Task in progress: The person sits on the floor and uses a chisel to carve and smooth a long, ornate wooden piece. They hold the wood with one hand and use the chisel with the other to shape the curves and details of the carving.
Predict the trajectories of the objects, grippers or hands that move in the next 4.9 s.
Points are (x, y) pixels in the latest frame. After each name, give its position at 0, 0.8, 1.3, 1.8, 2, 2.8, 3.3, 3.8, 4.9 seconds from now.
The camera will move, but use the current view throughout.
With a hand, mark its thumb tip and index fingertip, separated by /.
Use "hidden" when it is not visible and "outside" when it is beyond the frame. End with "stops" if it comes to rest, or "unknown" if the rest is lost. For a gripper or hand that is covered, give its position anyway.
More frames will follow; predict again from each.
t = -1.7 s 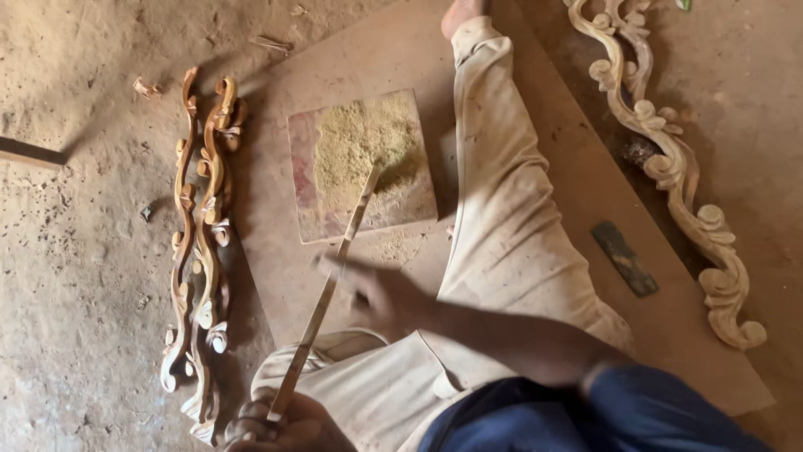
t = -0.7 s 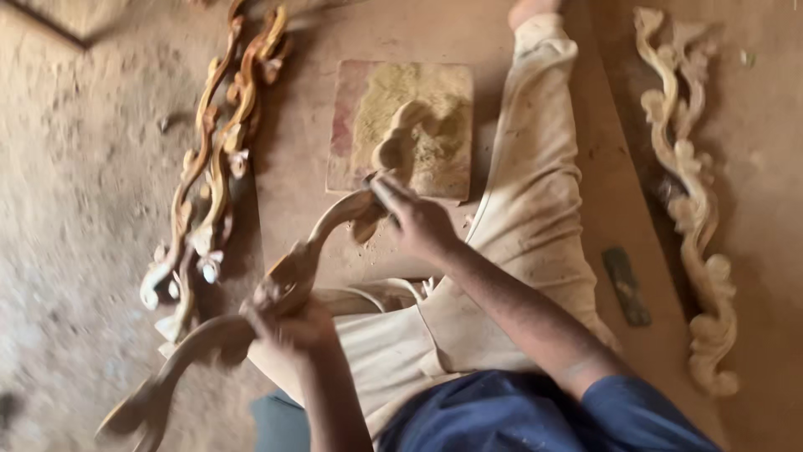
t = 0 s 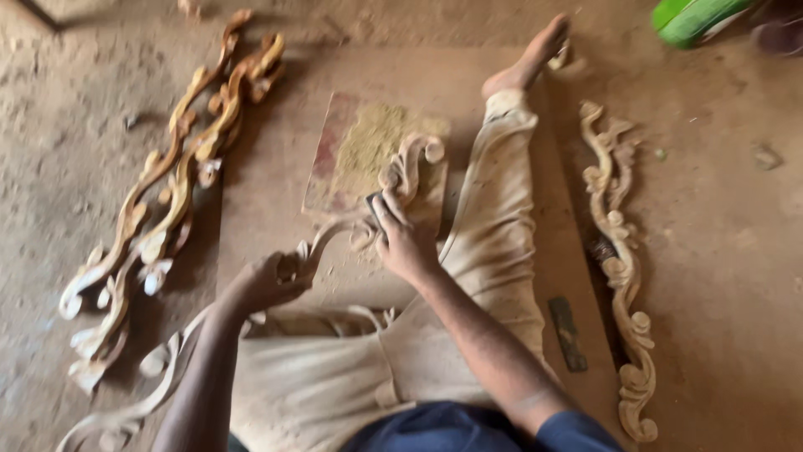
long carved wooden scroll strip: (257, 286) (271, 288) (272, 271) (285, 274) (290, 276) (263, 291) (301, 263) (325, 256) (340, 240)
dark gray sanding block: (378, 213) (360, 243) (381, 225) (359, 210) (377, 222) (340, 236) (331, 249) stops
left hand: (304, 280)/(286, 264) (336, 245)/(322, 239) (344, 241)/(328, 237) (357, 247)/(340, 232) (355, 243)/(341, 236) (321, 251)/(295, 245) (262, 294)/(241, 306) (279, 303)/(262, 314) (271, 309)/(255, 314)
right hand: (392, 231)/(389, 192) (355, 255)/(344, 209) (374, 250)/(356, 207) (382, 239)/(351, 216) (391, 241)/(362, 216) (362, 264)/(337, 221) (356, 264)/(324, 234) (362, 268)/(329, 242) (338, 268)/(330, 237)

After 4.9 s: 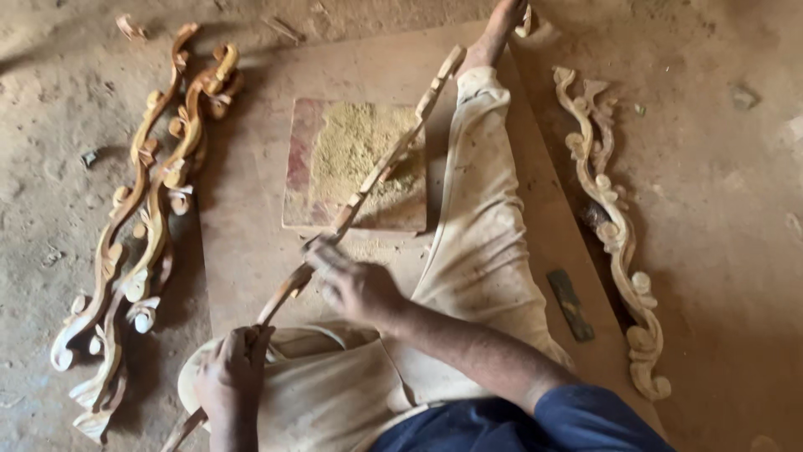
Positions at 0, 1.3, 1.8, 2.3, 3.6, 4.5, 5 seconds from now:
long carved wooden scroll strip: (324, 246) (319, 254) (325, 248) (324, 251) (327, 256) (264, 142) hidden
dark gray sanding block: (321, 254) (271, 302) (299, 271) (277, 286) (337, 242) (482, 215) (477, 218)
left hand: (266, 327)/(250, 335) (267, 323)/(255, 333) (281, 323)/(264, 335) (282, 326)/(264, 340) (275, 323)/(253, 336) (312, 72)/outside outside
right hand: (327, 275)/(314, 246) (291, 306)/(266, 289) (308, 292)/(279, 281) (294, 307)/(261, 299) (350, 283)/(318, 252) (462, 261)/(467, 197) (411, 168)/(409, 159)

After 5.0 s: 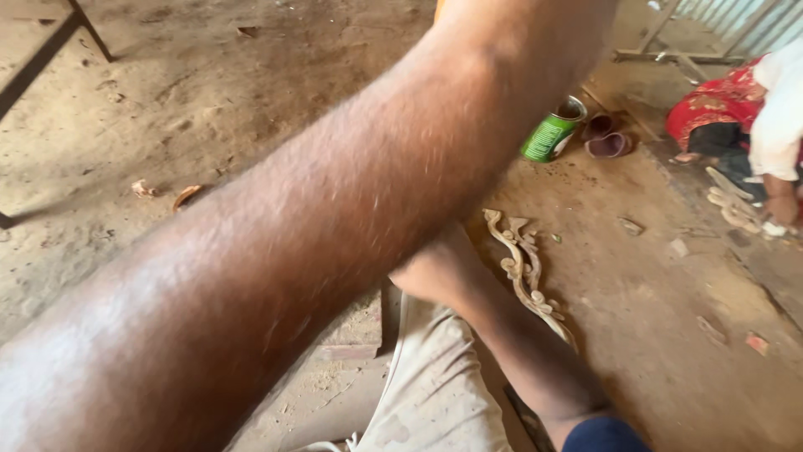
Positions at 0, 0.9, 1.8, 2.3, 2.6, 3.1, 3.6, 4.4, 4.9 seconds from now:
long carved wooden scroll strip: hidden hidden (350, 259) (335, 276) (330, 277) (331, 275) (334, 280) (351, 260) (345, 267)
dark gray sanding block: (436, 283) (433, 293) (319, 304) (338, 308) (298, 289) (301, 286) (293, 325) (337, 281) (322, 310)
right hand: (386, 250)/(384, 245) (417, 312)/(409, 263) (322, 312)/(306, 286) (333, 313)/(314, 286) (329, 318)/(297, 290) (320, 314)/(294, 286) (313, 326)/(285, 297) (344, 297)/(328, 266) (335, 326)/(311, 301)

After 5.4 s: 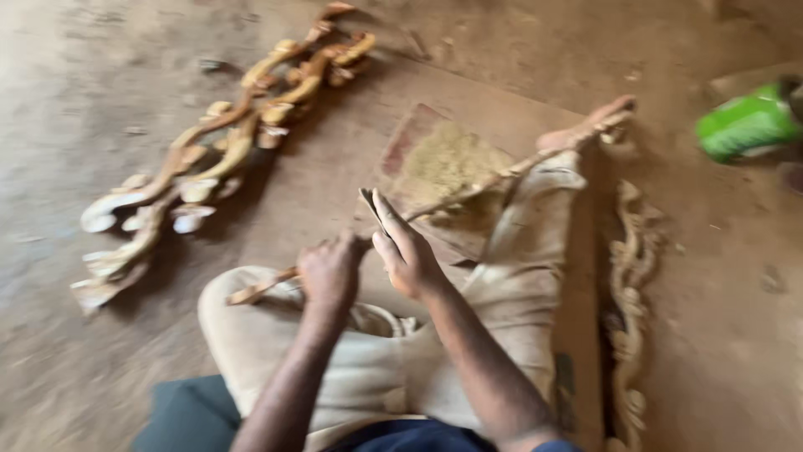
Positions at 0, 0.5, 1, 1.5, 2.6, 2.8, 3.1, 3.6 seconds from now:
long carved wooden scroll strip: (433, 210) (469, 188) (376, 221) (262, 262) (369, 232) (375, 227) stops
dark gray sanding block: (376, 213) (387, 224) (397, 234) (408, 245) (431, 241) (432, 233) (437, 225) (432, 209)
left hand: (363, 246)/(355, 248) (468, 193)/(469, 182) (444, 219)/(443, 194) (299, 259)/(283, 247) (412, 231)/(403, 226) (411, 231)/(399, 223) (408, 230)/(400, 216) (399, 229)/(403, 215)
right hand: (394, 257)/(394, 217) (367, 301)/(354, 268) (359, 298)/(340, 265) (409, 280)/(385, 246) (452, 239)/(444, 218) (451, 233)/(441, 213) stops

